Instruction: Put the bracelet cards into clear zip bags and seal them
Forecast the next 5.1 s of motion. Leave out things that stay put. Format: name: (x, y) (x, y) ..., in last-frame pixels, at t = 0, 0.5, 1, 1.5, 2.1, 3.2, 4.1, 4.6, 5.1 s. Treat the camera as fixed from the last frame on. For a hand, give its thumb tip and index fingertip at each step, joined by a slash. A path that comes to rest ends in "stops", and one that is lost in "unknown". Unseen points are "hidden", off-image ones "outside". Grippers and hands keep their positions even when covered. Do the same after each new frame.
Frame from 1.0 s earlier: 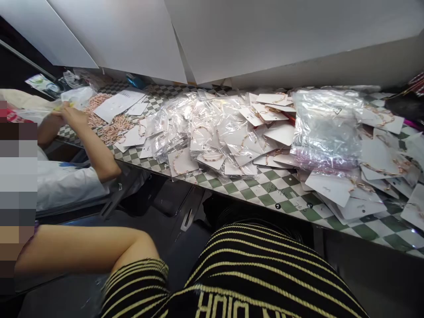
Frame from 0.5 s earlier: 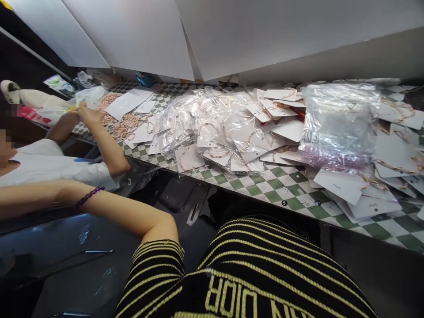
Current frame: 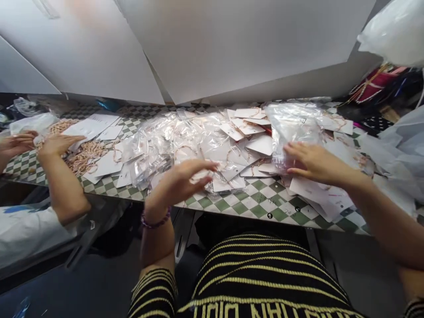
clear zip bag: (296, 134) (288, 212) (245, 165) (227, 169) (230, 169) (242, 165) (249, 158) (251, 165) (254, 165)
white bracelet card: (232, 131) (232, 131) (232, 131) (232, 132) (280, 76) (266, 119) (253, 153) (246, 178) (249, 187)
left hand: (207, 180)/(211, 167) (256, 216)/(259, 202) (224, 196)/(226, 171) (228, 159)/(226, 152) (230, 156)/(227, 147) (240, 154)/(236, 135) (247, 157)/(242, 138) (237, 147)/(240, 142) (292, 137)/(281, 124)
right hand: (291, 169)/(285, 153) (304, 181)/(280, 183) (257, 149)/(257, 141) (230, 142)/(232, 137) (300, 85)/(294, 71) (280, 100)/(289, 106) (263, 129)/(256, 113) (268, 141)/(264, 119) (274, 137)/(273, 129)

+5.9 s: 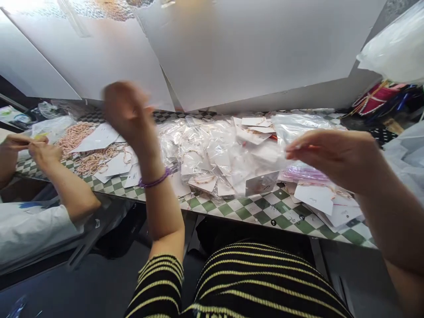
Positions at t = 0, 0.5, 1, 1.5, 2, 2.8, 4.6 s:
clear zip bag: (260, 166) (308, 178) (266, 222) (293, 217) (315, 213) (267, 217) (222, 140)
white bracelet card: (261, 183) (297, 175) (263, 203) (279, 210) (308, 212) (263, 216) (221, 142)
left hand: (183, 85)/(174, 88) (209, 174)/(208, 144) (257, 220)/(253, 220) (281, 204)/(264, 205) (294, 227)/(285, 219) (251, 197)/(240, 207) (198, 215)/(213, 208)
right hand: (292, 156)/(287, 153) (267, 132)/(280, 144) (289, 267)/(288, 213) (292, 240)/(323, 208) unknown

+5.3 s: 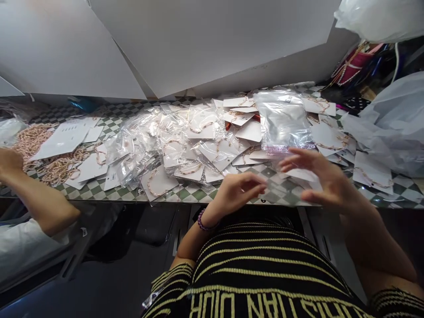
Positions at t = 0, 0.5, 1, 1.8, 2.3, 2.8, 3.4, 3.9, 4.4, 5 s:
clear zip bag: (285, 181) (255, 179) (252, 170) (235, 167) (203, 190) (218, 176) (240, 178) (239, 160) (248, 157) (260, 177)
white bracelet card: hidden hidden hidden (273, 132) (244, 174) (250, 168) (296, 105) (292, 133) (290, 155) (258, 135)
left hand: (267, 187)/(265, 187) (255, 175)/(239, 179) (242, 173)/(243, 155) (222, 174)/(209, 169) (175, 190)/(182, 183) (191, 147)/(201, 154) (233, 152)/(225, 142) (230, 146)/(229, 140) (238, 149)/(236, 142) (244, 151)/(246, 144)
right hand: (289, 195)/(286, 153) (270, 158)/(276, 131) (256, 172)/(255, 145) (284, 137)/(275, 127) (259, 182)/(254, 178) (251, 167)/(255, 165) (299, 122)/(316, 125) unknown

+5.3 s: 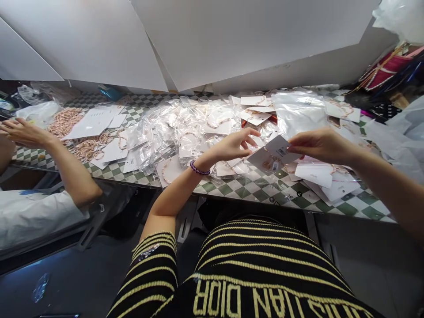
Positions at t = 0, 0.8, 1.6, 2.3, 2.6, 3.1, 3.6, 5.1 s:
clear zip bag: (268, 172) (267, 172) (273, 169) (270, 154) (278, 128) (290, 136) (294, 139) (280, 138)
white bracelet card: (273, 155) (267, 149) (272, 137) (274, 142) (266, 141) (264, 160) (283, 164) (267, 159)
left hand: (255, 153)/(261, 137) (268, 136)/(274, 129) (269, 156)/(265, 151) (261, 148)/(275, 150) (249, 119)/(247, 129) (248, 111)/(269, 112) (304, 103)/(288, 114) (6, 41)/(111, 56)
right hand: (287, 150)/(283, 150) (279, 139)/(277, 139) (275, 133)/(276, 124) (290, 130)/(279, 128) (343, 111)/(327, 94) (313, 128)/(301, 122) (324, 113)/(325, 113) (321, 109)/(325, 116)

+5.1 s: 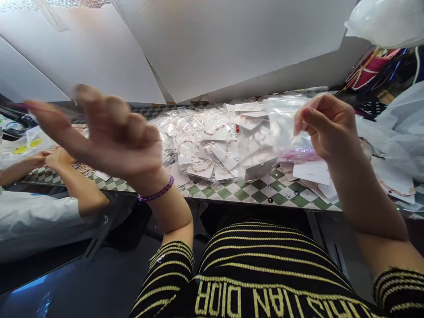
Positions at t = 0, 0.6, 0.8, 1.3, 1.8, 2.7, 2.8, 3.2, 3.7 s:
clear zip bag: (268, 141) (287, 164) (275, 199) (267, 188) (265, 186) (264, 189) (266, 188) (267, 182) (266, 182)
white bracelet card: (258, 161) (275, 164) (266, 182) (265, 185) (264, 185) (263, 189) (264, 188) (265, 182) (265, 182)
left hand: (36, 82)/(115, 85) (254, 161)/(251, 162) (252, 217)/(252, 214) (250, 170)/(246, 178) (247, 169)/(241, 172) (254, 192)/(249, 189) (252, 188)/(248, 185) (255, 185)/(242, 168) (255, 189)/(244, 166)

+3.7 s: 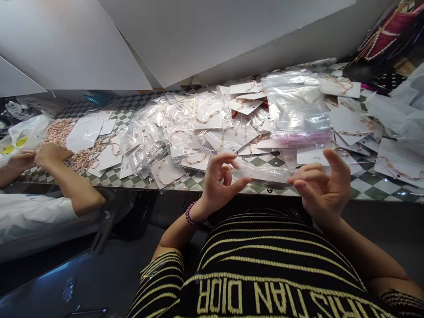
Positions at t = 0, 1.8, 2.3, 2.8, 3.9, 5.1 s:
clear zip bag: (265, 173) (204, 118) stops
white bracelet card: (264, 173) (205, 119) stops
clear zip bag: (296, 108) (296, 108) (306, 108) (298, 107) (287, 109) (223, 148)
white bracelet card: (246, 106) (246, 106) (252, 95) (261, 102) stops
left hand: (253, 181)/(240, 157) (252, 150)/(255, 146) (249, 104)/(257, 100) (283, 121)/(280, 96) (235, 112)/(256, 109) (234, 107)/(236, 101)
right hand: (293, 183)/(327, 153) (329, 169)/(320, 161) (332, 122)/(330, 115) unknown

